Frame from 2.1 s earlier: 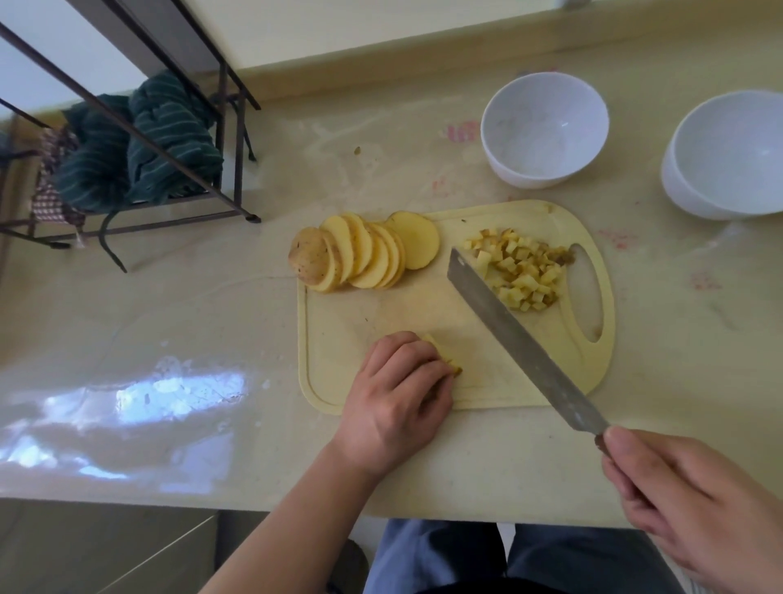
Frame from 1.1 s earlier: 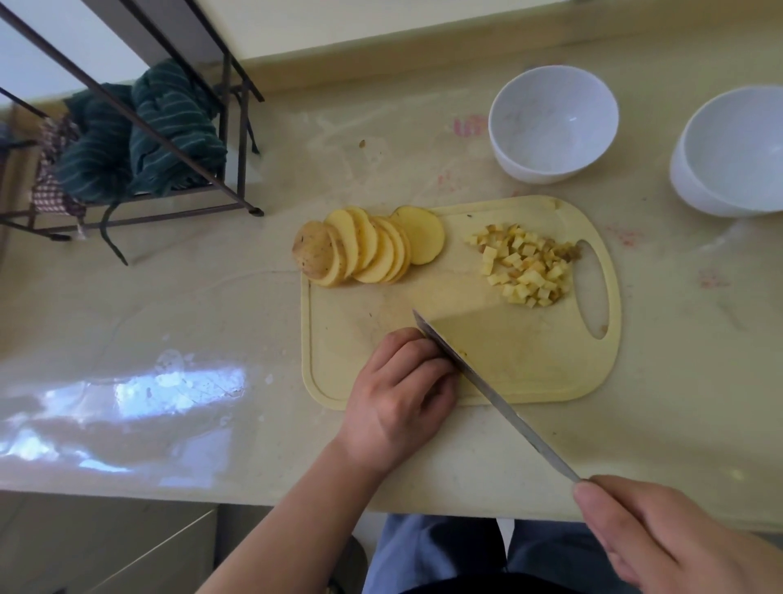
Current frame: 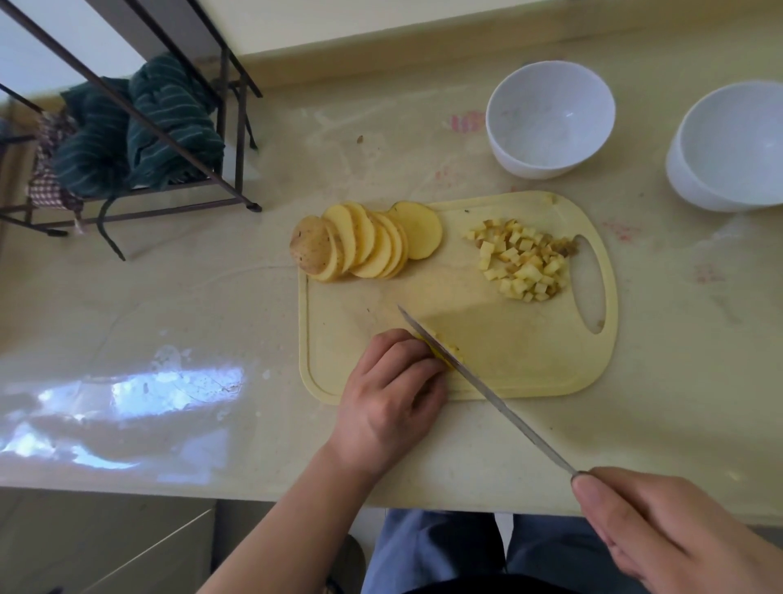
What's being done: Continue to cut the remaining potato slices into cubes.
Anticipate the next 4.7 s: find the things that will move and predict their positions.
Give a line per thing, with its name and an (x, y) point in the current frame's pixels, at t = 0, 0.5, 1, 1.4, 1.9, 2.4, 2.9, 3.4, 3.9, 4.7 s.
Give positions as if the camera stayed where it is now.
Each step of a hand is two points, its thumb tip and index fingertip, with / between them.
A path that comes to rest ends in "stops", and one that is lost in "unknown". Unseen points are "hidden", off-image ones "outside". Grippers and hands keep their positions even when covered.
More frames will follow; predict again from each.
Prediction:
steel cleaver with wooden handle: (492, 397) (492, 399) (492, 401) (492, 402) (524, 344) (558, 349) (612, 385) (616, 384) (604, 379) (623, 390)
bunch of potato strips: (438, 352) (441, 353) (445, 355) (448, 357) (440, 361) (430, 366) stops

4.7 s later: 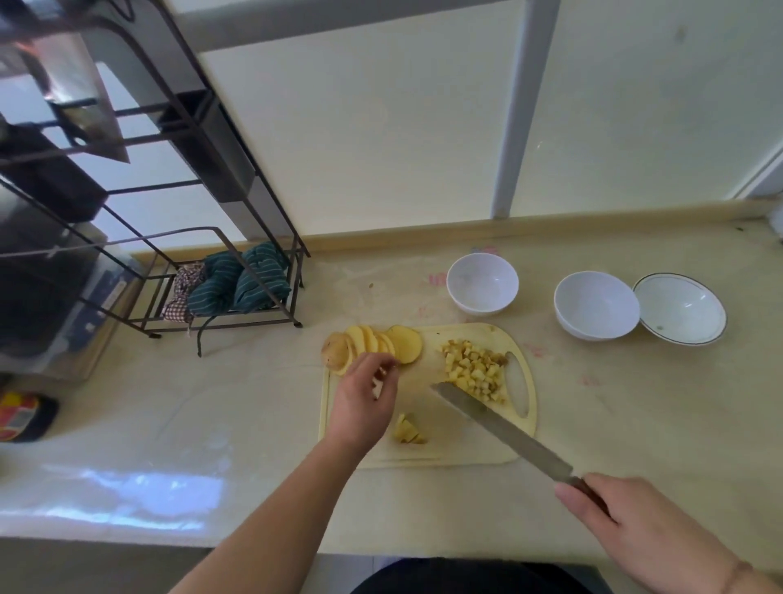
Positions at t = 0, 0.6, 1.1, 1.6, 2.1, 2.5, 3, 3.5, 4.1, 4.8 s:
steel cleaver with wooden handle: (511, 436) (444, 442) (442, 444) (436, 429) (438, 440) (449, 450) (433, 432) (440, 432) (444, 457) (466, 417)
left hand: (391, 372)/(395, 366) (411, 435)/(399, 426) (411, 434)/(403, 432) (411, 425)/(406, 425) (409, 428)/(406, 426) (408, 428)/(407, 426) (408, 428)/(406, 425) (405, 436)/(402, 434) stops
right hand: (572, 483)/(599, 516) (488, 483)/(519, 529) (480, 475)/(516, 523) (473, 465)/(511, 508) (477, 478)/(519, 521) (491, 488)/(527, 537) (471, 464)/(512, 503) (479, 470)/(517, 516) (478, 495)/(523, 534) (505, 456)/(541, 503)

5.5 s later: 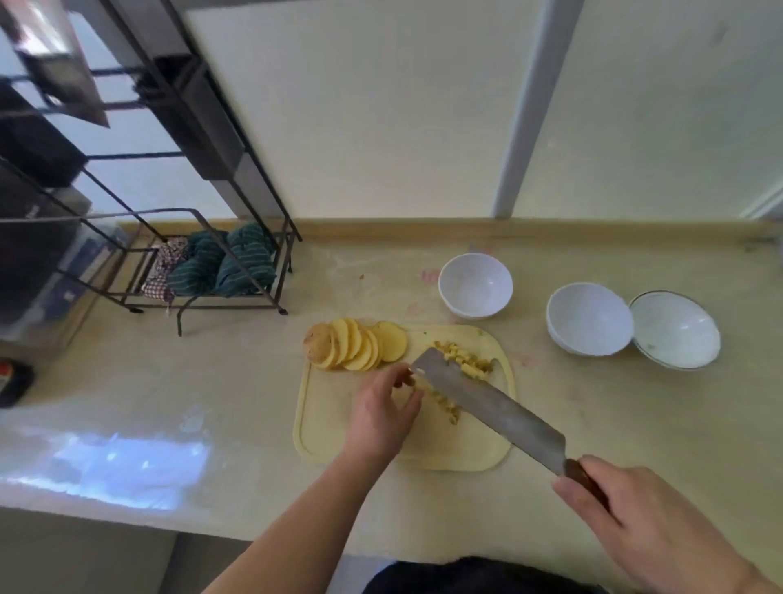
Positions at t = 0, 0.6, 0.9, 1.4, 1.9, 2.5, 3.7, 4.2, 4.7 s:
steel cleaver with wooden handle: (499, 414) (519, 449) (496, 447) (489, 437) (485, 438) (496, 435) (493, 387) (469, 409) (447, 435)
round potato slice: (389, 340) (389, 340) (389, 340) (389, 340) (393, 342) (372, 357) (395, 447) (401, 446) (406, 441)
left hand: (416, 397)/(409, 374) (394, 370)/(415, 368) (453, 410)/(438, 410) (445, 383)/(446, 382) (404, 355)/(392, 317) (394, 388)/(367, 342) (451, 376)/(440, 385) (424, 455)/(396, 414) (423, 443)/(397, 424)
right hand: (568, 490)/(605, 509) (626, 527)/(628, 503) (598, 518)/(570, 469) (574, 502)/(549, 454) (574, 507)/(547, 454) (565, 490)/(592, 496) (550, 424)/(572, 467) (527, 432)/(555, 484) (503, 469)/(538, 493)

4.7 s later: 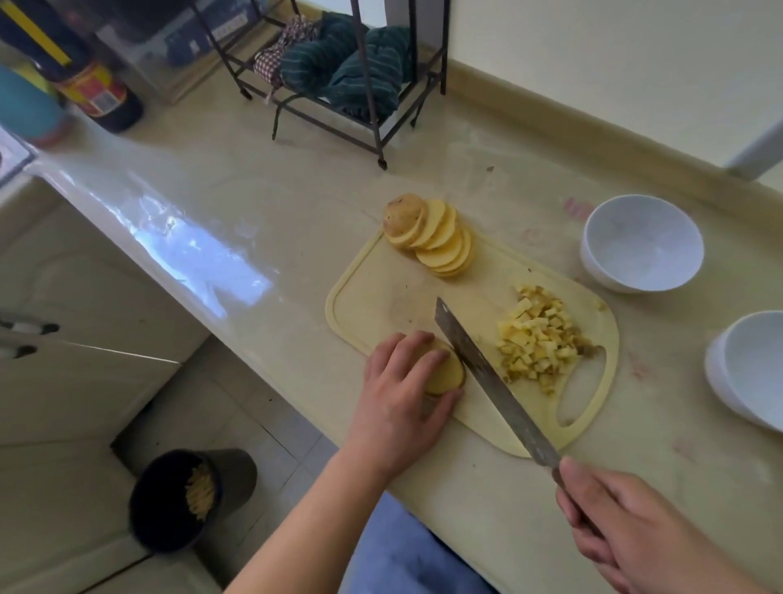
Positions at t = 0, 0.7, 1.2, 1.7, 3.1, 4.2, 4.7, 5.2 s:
steel cleaver with wooden handle: (499, 392) (499, 402) (503, 406) (482, 371) (475, 382) (485, 393) (465, 378) (467, 358)
left hand: (457, 384)/(440, 348) (444, 383)/(445, 361) (446, 382)/(447, 360) (445, 380)/(445, 360) (444, 379)/(441, 363) (441, 382)/(435, 366) (442, 381)/(437, 365) (438, 381)/(430, 371)
right hand: (562, 479)/(576, 530) (570, 485)/(587, 509) (561, 479)/(584, 505) (542, 430)/(567, 477) (542, 446)/(550, 489) (559, 467)/(582, 520) (523, 432)/(546, 483) (524, 415)/(558, 471)

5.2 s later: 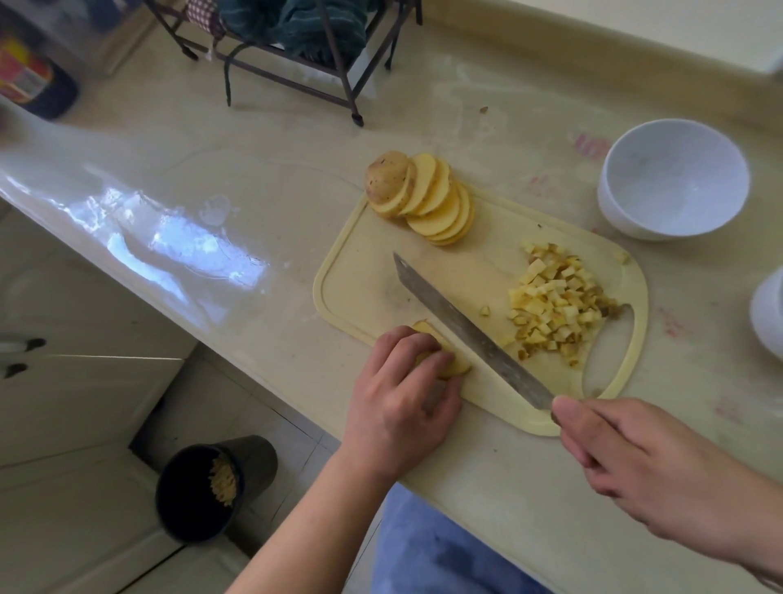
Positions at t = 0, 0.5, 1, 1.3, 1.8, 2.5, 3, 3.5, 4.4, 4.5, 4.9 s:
steel cleaver with wooden handle: (477, 339) (492, 379) (471, 368) (458, 348) (473, 352) (487, 371) (454, 338) (464, 362) (451, 341) (462, 337) (455, 365)
left hand: (447, 363)/(437, 352) (448, 364)/(438, 353) (447, 364)/(440, 350) (443, 364)/(437, 355) (442, 354)/(441, 348) (439, 357)/(443, 348) (439, 355)/(443, 350) (432, 359)/(438, 354) (431, 358)/(440, 354) (432, 359)/(438, 356) (428, 368)/(434, 362)
right hand: (551, 402)/(595, 459) (595, 473)/(616, 505) (547, 437)/(578, 483) (535, 407)/(570, 463) (560, 432)/(601, 482) (583, 454)/(609, 477) (528, 387)/(578, 450) (547, 436)/(600, 479) (527, 399)/(575, 447) (531, 398)/(580, 449) (534, 431)/(595, 484)

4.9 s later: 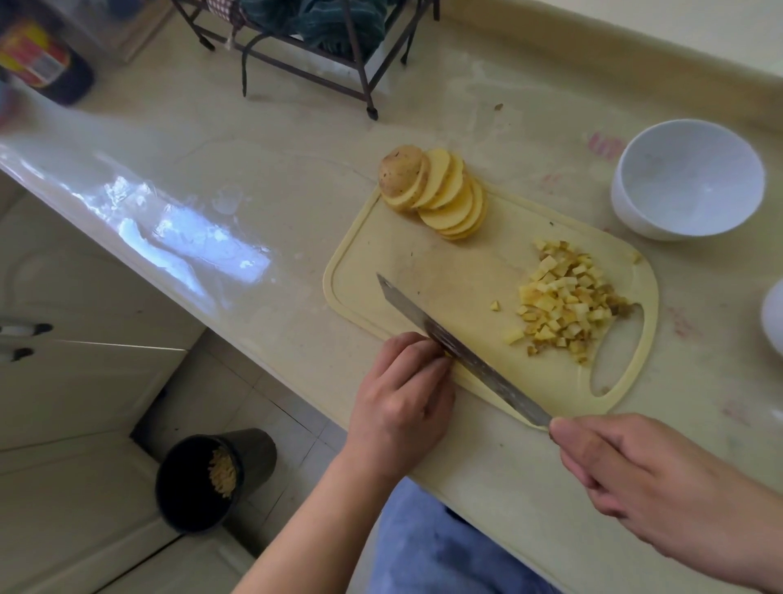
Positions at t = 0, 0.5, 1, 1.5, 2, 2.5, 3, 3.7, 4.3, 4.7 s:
steel cleaver with wooden handle: (466, 356) (473, 365) (463, 347) (469, 293) (422, 352) (439, 384) (433, 388) (421, 407) (484, 429) (540, 440)
round potato slice: (445, 350) (459, 352) (446, 343) (429, 331) (408, 317) (426, 339) (436, 314) (436, 312) (437, 310) (461, 314)
left hand: (436, 362)/(442, 355) (433, 362)/(442, 354) (433, 360)/(445, 350) (415, 298)/(418, 299) (361, 253)/(376, 223) (437, 364)/(465, 319) (441, 335)/(454, 292) (490, 369)/(484, 361) (437, 284)/(441, 281) (473, 314)/(480, 296)
right hand: (546, 422)/(604, 478) (560, 437)/(599, 471) (540, 403)/(591, 461) (535, 363)/(580, 424) (501, 499)/(517, 438) (503, 525)/(514, 424) (493, 508)/(516, 434) (490, 528)/(518, 447) outside/(579, 500) (620, 558)/(666, 581)

